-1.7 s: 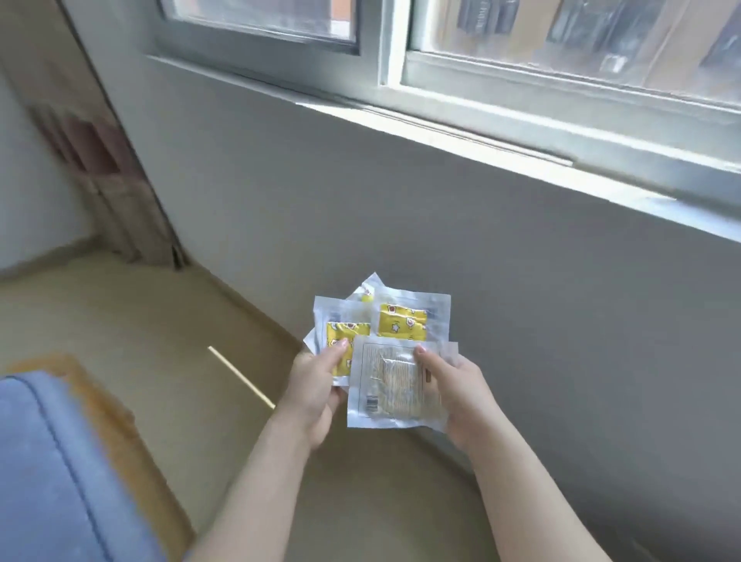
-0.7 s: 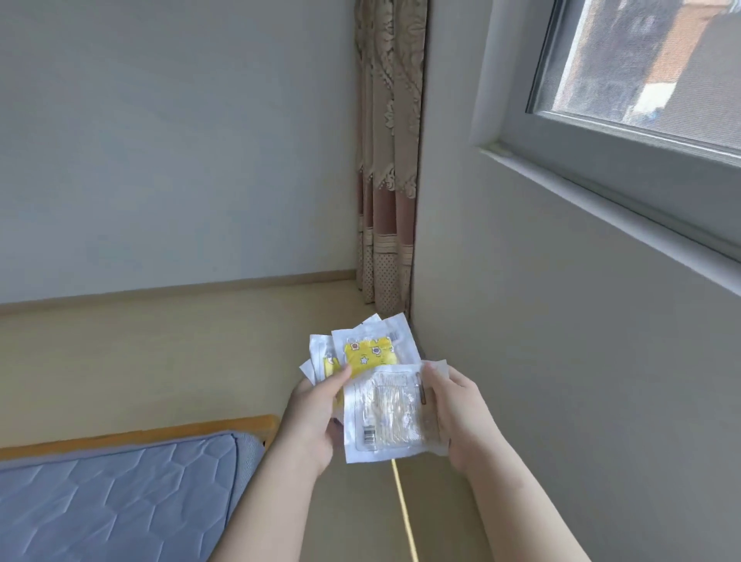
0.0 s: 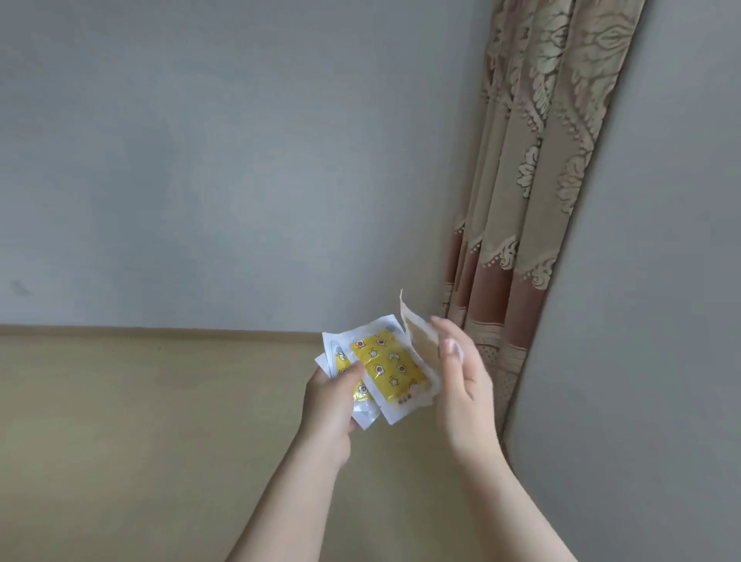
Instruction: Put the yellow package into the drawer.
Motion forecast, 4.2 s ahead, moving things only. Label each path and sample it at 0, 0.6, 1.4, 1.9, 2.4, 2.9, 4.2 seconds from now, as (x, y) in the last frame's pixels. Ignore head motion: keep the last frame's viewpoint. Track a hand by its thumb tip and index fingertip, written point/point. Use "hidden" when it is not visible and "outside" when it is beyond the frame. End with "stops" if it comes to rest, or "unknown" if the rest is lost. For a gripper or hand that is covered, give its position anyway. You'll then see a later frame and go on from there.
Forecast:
bunch of yellow and white packets: (382, 365) (300, 251) (83, 222) outside outside outside hidden
left hand: (361, 358)/(367, 348) (304, 251)/(299, 255) (64, 220)/(57, 217) outside outside outside unknown
right hand: (435, 327)/(420, 317) (296, 235)/(297, 235) (100, 211)/(107, 221) outside outside outside unknown

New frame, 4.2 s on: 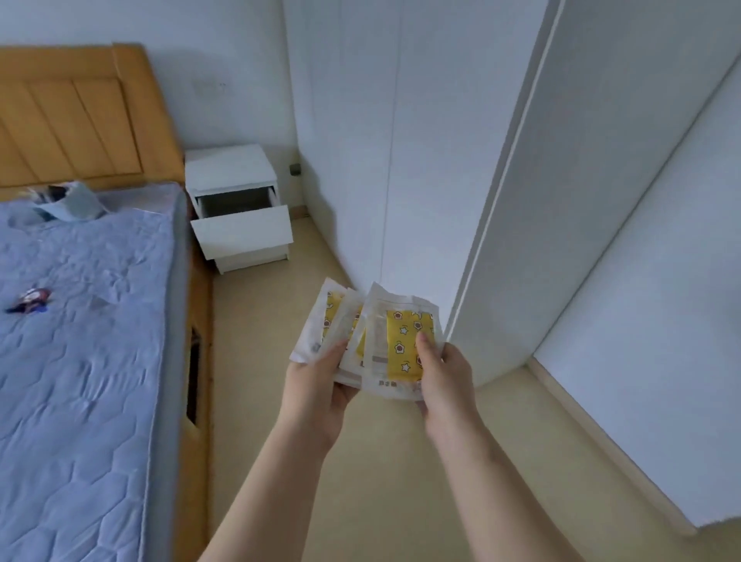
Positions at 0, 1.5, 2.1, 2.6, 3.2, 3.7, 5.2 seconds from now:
bunch of yellow and white packets: (373, 340) (178, 125) (189, 133) (223, 173) (232, 216) (246, 230) (241, 234)
left hand: (349, 337)/(350, 314) (131, 109)/(166, 114) (178, 125)/(186, 128) (216, 171)/(220, 174) (222, 214)/(226, 217) (236, 225)/(231, 233) (234, 232)/(230, 235)
right hand: (412, 328)/(404, 346) (191, 120)/(189, 124) (199, 130)/(198, 132) (231, 167)/(231, 168) (241, 213)/(241, 213) (254, 227)/(256, 230) (246, 234)/(243, 231)

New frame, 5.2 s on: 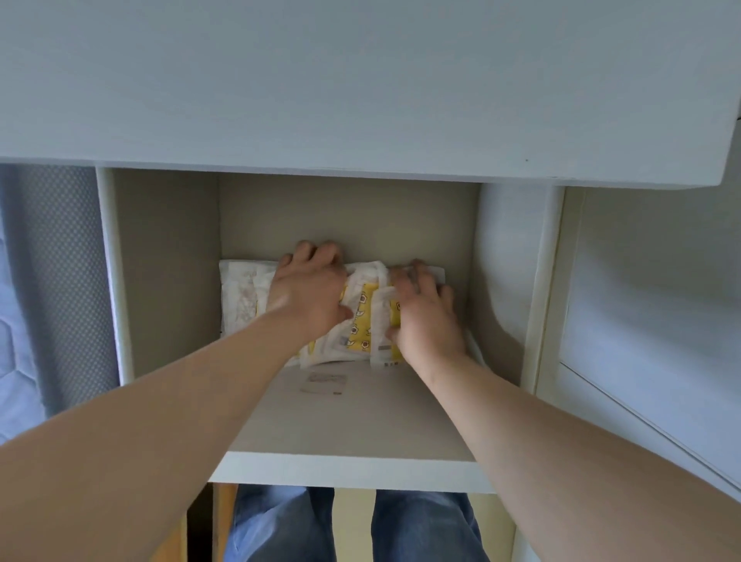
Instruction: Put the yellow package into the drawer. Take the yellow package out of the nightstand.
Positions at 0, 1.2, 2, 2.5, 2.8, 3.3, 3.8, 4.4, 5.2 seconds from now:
bunch of yellow and white packets: (382, 315) (384, 314) (386, 314) (386, 315) (379, 315) (378, 315) (371, 315) (377, 350) hidden
left hand: (358, 303)/(343, 273) (340, 281)/(339, 243) (355, 286)/(368, 288) (357, 283)/(366, 293) (330, 291)/(330, 307) (359, 318)/(357, 257) (319, 325)/(322, 256) (332, 342)/(328, 261) unknown
right hand: (397, 321)/(394, 264) (405, 311)/(402, 263) (409, 310)/(407, 267) (409, 311)/(405, 265) (416, 311)/(408, 267) (407, 313)/(413, 273) (397, 322)/(405, 262) (391, 348)/(436, 274) unknown

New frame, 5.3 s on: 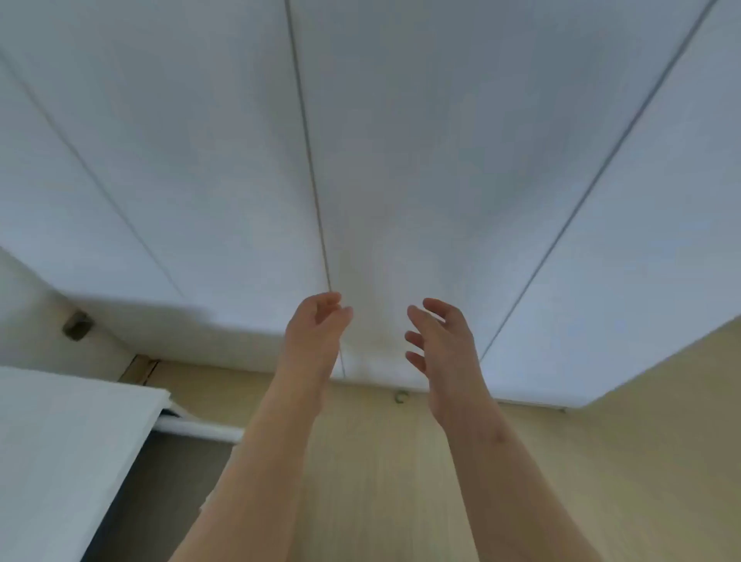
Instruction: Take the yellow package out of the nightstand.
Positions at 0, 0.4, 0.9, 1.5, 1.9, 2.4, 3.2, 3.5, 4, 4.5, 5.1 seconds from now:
left hand: (355, 303)/(353, 289) outside outside unknown
right hand: (418, 304)/(426, 294) outside outside unknown

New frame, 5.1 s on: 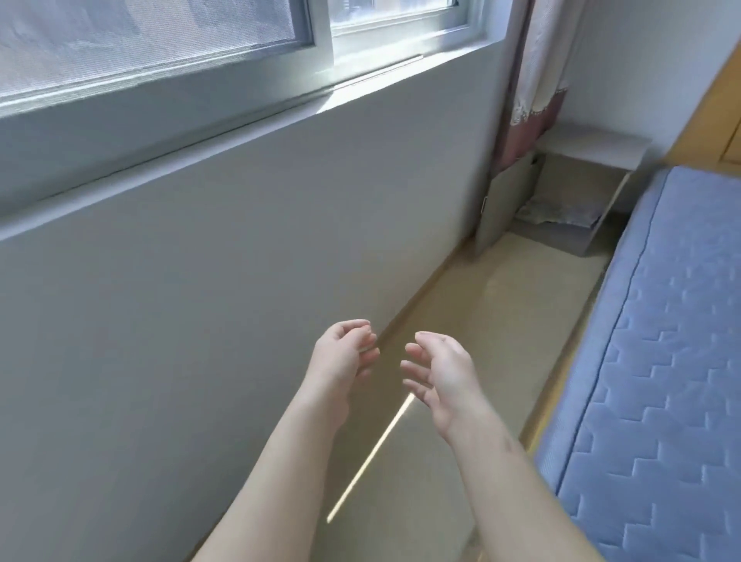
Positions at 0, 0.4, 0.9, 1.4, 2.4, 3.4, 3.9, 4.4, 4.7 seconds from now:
left hand: (363, 333)/(372, 327) (451, 206)/(456, 203) (524, 151)/(530, 148) (570, 119)/(575, 117) (554, 182)/(554, 184) (544, 224)/(538, 213) (538, 237)/(541, 228) (540, 229)/(542, 231) (541, 221)/(539, 227)
right hand: (415, 338)/(410, 340) (483, 224)/(480, 223) (547, 167)/(545, 164) (594, 130)/(593, 127) (568, 185)/(569, 183) (544, 224)/(549, 213) (543, 228)/(549, 225) (555, 233)/(551, 229) (547, 228)/(547, 226)

